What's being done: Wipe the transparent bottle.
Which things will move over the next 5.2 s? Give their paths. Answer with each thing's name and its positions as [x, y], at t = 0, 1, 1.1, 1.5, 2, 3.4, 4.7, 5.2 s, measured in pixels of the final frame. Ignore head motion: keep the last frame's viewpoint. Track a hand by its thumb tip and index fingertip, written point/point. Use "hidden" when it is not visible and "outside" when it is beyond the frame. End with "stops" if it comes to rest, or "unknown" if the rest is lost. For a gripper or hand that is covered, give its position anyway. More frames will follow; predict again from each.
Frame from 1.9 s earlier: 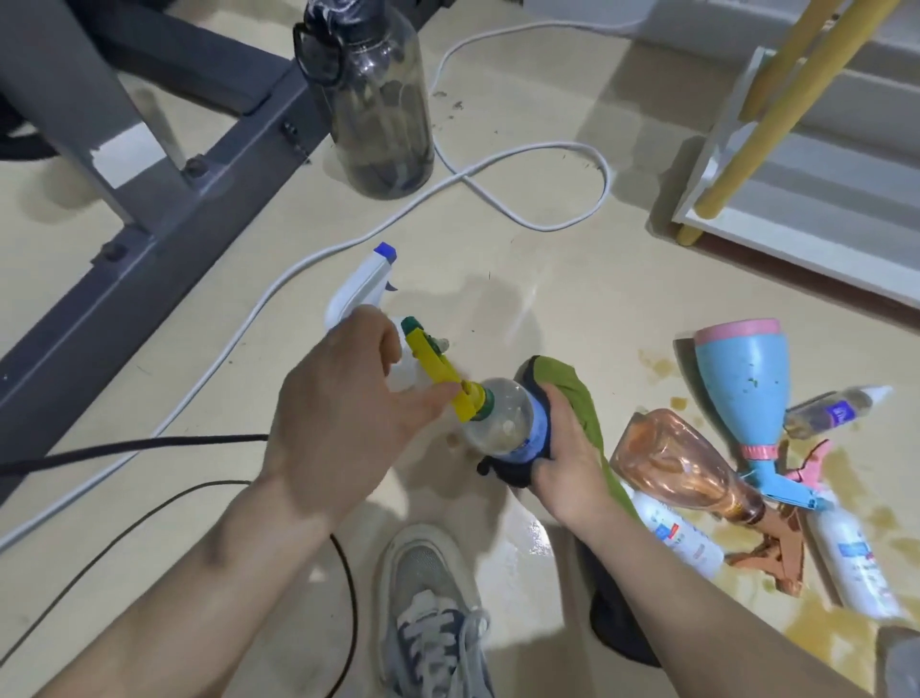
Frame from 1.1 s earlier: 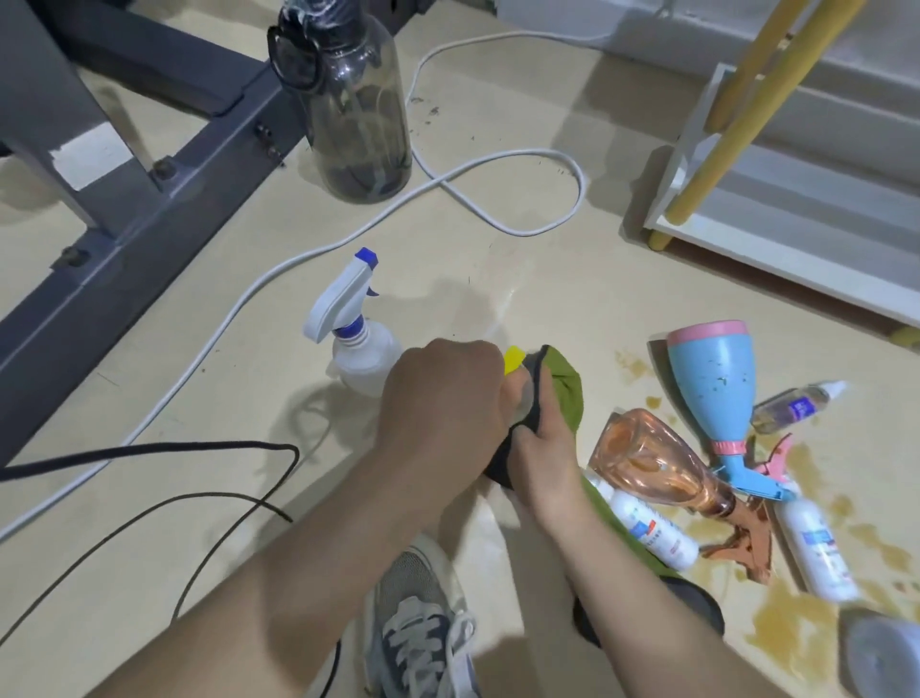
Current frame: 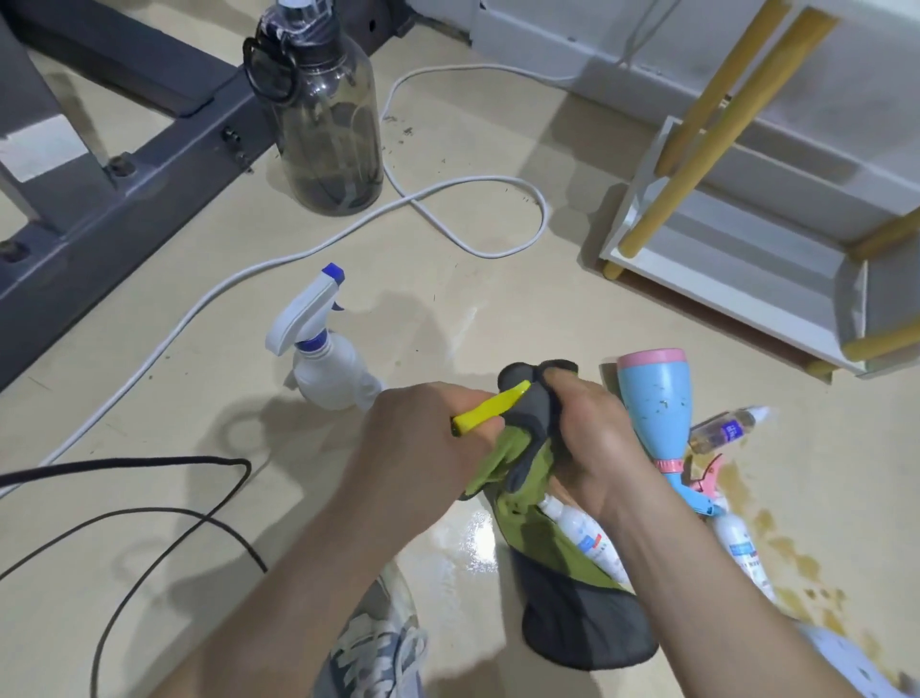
transparent spray bottle with yellow-green trigger: [492, 412] [484, 401] [490, 405] [493, 405] [486, 439] hidden [469, 428] [465, 436]
green and dark gray cloth: [549, 533] [527, 553] [522, 535] [535, 541] [545, 549] [504, 346] [550, 530] [545, 541]
left hand: [492, 416]/[485, 430] [487, 413]/[509, 416] [494, 416]/[510, 425] [494, 436]/[513, 436] [505, 449]/[509, 375] [467, 451]/[492, 435] [457, 448]/[467, 404] [462, 443]/[476, 421]
right hand: [530, 384]/[506, 401] [491, 425]/[485, 375] [504, 441]/[490, 394] [510, 441]/[490, 392] [516, 447]/[477, 403] [495, 345]/[480, 363] [475, 468]/[460, 413] [472, 540]/[459, 473]

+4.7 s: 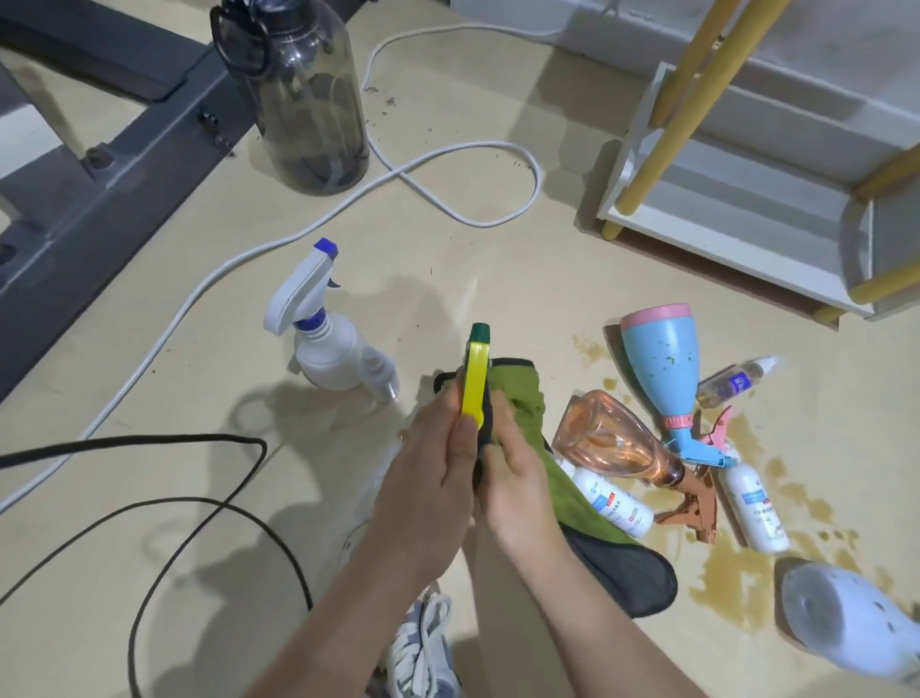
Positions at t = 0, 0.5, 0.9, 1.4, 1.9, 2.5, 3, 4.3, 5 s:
transparent spray bottle with yellow-green trigger: [476, 396] [472, 404] [479, 423] [480, 428] [473, 394] [487, 403] [465, 429] [471, 308] [545, 443]
green and dark gray cloth: [563, 489] [559, 501] [556, 477] [556, 477] [580, 506] [595, 530] [541, 525] [553, 487] [563, 542]
left hand: [465, 415]/[472, 372] [469, 409]/[483, 387] [469, 409]/[501, 385] [473, 415]/[494, 376] [467, 413]/[472, 389] [470, 416]/[464, 417] [482, 490]/[488, 470] [479, 361]/[448, 296] [562, 475]/[538, 440]
right hand: [484, 435]/[465, 382] [486, 505]/[469, 442] [483, 393]/[465, 408] [479, 456]/[477, 391] [480, 454]/[459, 417] [487, 465]/[465, 452] [518, 479]/[492, 494] [592, 442]/[573, 436] [575, 376]/[564, 363]

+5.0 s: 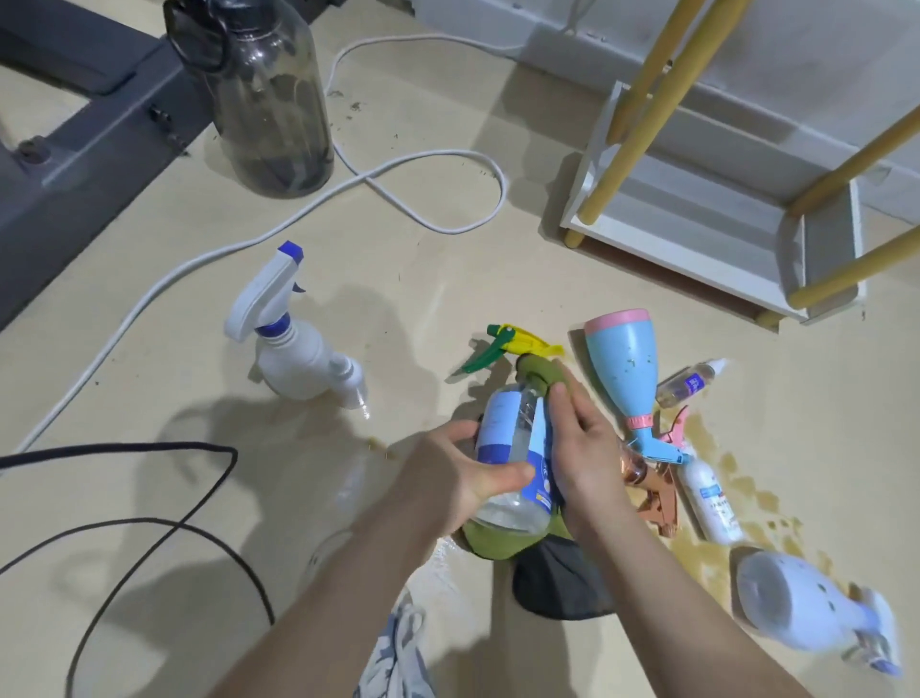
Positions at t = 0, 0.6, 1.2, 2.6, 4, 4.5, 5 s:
transparent spray bottle with yellow-green trigger: [516, 446] [527, 437] [509, 531] [302, 501] [375, 493] [378, 521] [362, 506]
green and dark gray cloth: [535, 544] [561, 535] outside [451, 506] [429, 534] [482, 463] [407, 543]
left hand: [533, 477]/[509, 443] [562, 494]/[509, 408] [490, 622]/[438, 498] [213, 478]/[222, 497] [384, 478]/[380, 454] [359, 473]/[377, 435] [363, 433]/[366, 400]
right hand: [544, 379]/[533, 367] [569, 390]/[524, 397] [460, 590]/[536, 365] [335, 461]/[313, 424] [383, 415]/[347, 425] [372, 431]/[342, 415] [390, 461]/[368, 439]

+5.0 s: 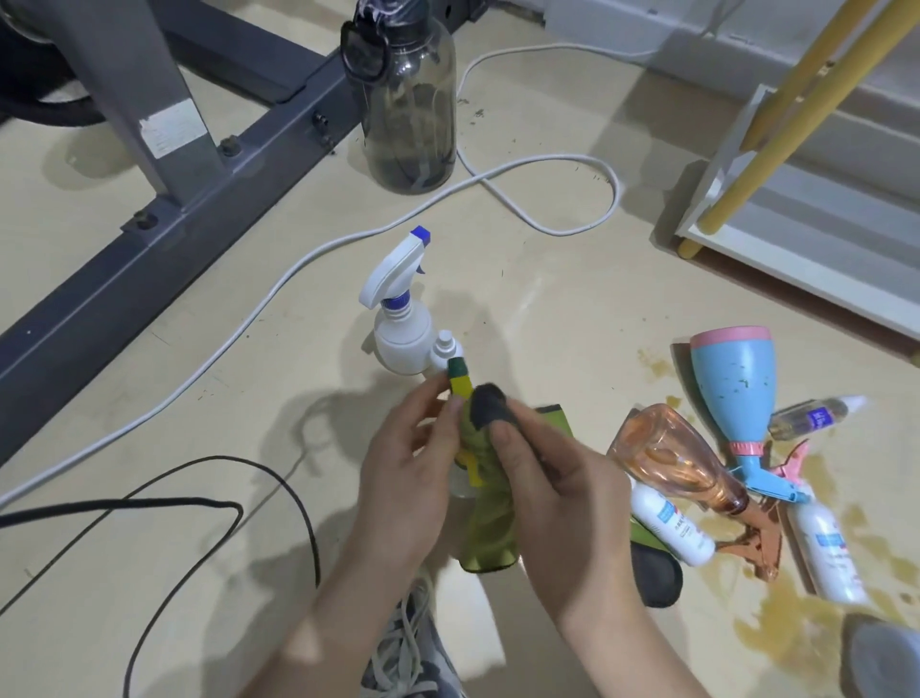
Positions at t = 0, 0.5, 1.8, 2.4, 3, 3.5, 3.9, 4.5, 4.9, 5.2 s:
transparent spray bottle with yellow-green trigger: [464, 458] [470, 425] [490, 445] [434, 466] [388, 424] [385, 411] [420, 419] [381, 433] [424, 462] [369, 485]
green and dark gray cloth: [503, 496] [566, 481] [523, 464] [563, 472] [547, 479] [539, 478] [540, 472] [537, 469] [551, 474] [527, 470]
left hand: [473, 394]/[475, 367] [463, 427]/[498, 415] [484, 427]/[515, 405] [402, 418]/[428, 381] [371, 415]/[383, 375] [375, 409]/[390, 376] [402, 411]/[424, 388] [388, 418]/[383, 437] [334, 424]/[356, 422] [317, 454]/[340, 446]
right hand: [493, 423]/[480, 396] [476, 417]/[481, 358] [523, 342]/[509, 378] [485, 361]/[470, 378] [414, 426]/[388, 443] [380, 480]/[396, 447] [414, 471]/[416, 457] [412, 437]/[399, 406] [488, 413]/[477, 448] [392, 441]/[375, 456]

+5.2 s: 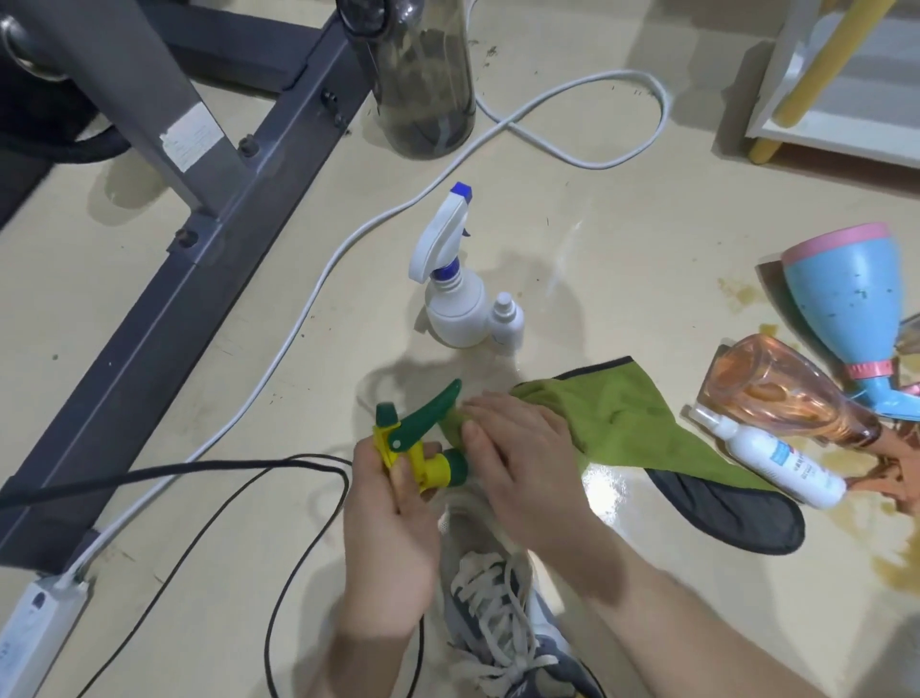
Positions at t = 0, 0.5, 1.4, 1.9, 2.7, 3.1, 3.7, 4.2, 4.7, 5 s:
transparent spray bottle with yellow-green trigger: [454, 466] [501, 489] [530, 454] [537, 459] [532, 493] [492, 453] [492, 463] [524, 502] [488, 440] [498, 397]
green and dark gray cloth: [621, 429] [628, 441] [664, 453] [657, 441] [660, 452] [654, 472] [660, 487] [668, 480] stops
left hand: [397, 442]/[418, 431] [405, 499]/[447, 461] [445, 482]/[462, 443] [452, 484]/[467, 428] [491, 493]/[518, 431] [503, 456]/[472, 380] [470, 430]/[500, 391] [482, 427]/[506, 396] [487, 437]/[497, 390] [503, 432]/[516, 393]
right hand: [469, 418]/[453, 436] [518, 438]/[496, 428] [582, 382]/[575, 419] [592, 388]/[600, 432] [559, 437]/[545, 464] [499, 401]/[491, 396] [489, 427]/[487, 416] [537, 446]/[525, 432] [499, 421]/[499, 426] [499, 434]/[493, 430]

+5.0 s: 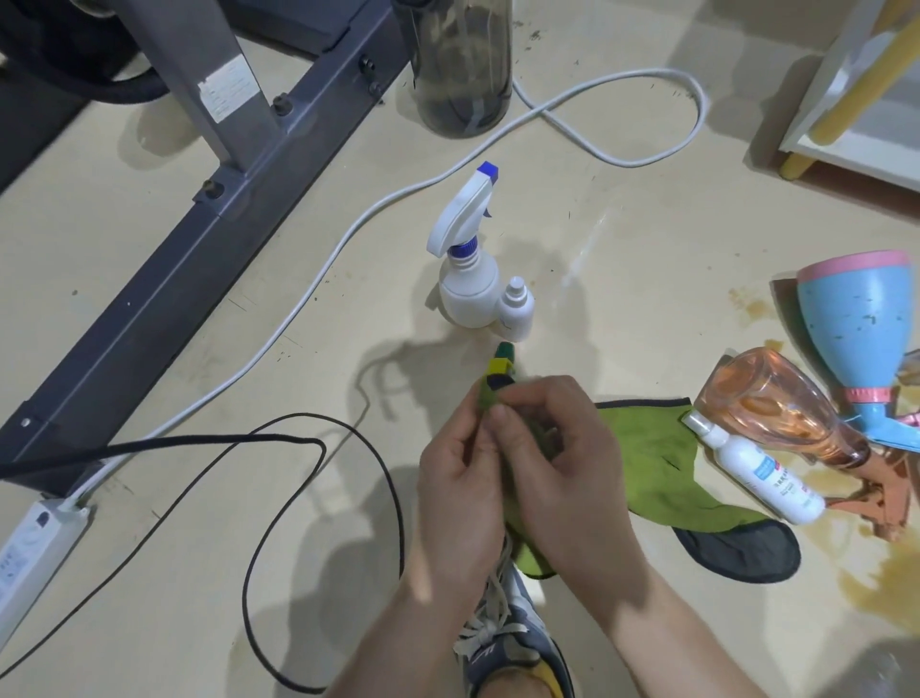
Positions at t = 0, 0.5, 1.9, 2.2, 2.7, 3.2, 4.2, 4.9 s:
transparent spray bottle with yellow-green trigger: [499, 374] hidden [472, 440] [433, 462] [449, 456] [390, 509] [469, 469] [460, 450]
green and dark gray cloth: [647, 468] [662, 438] [646, 461] [589, 449] [582, 472] [558, 461] [623, 476] [612, 453]
left hand: [499, 409]/[517, 374] [513, 396]/[546, 357] [417, 412]/[431, 434] [391, 434]/[402, 422] [402, 453]/[402, 456] [374, 449]/[404, 430] [375, 479]/[391, 456] [388, 536]/[393, 458]
right hand: [496, 409]/[491, 404] [502, 326]/[499, 309] [555, 378]/[546, 411] [425, 401]/[405, 383] [469, 518]/[459, 493] [387, 448]/[372, 426] [561, 405]/[542, 434] [531, 379]/[540, 419]

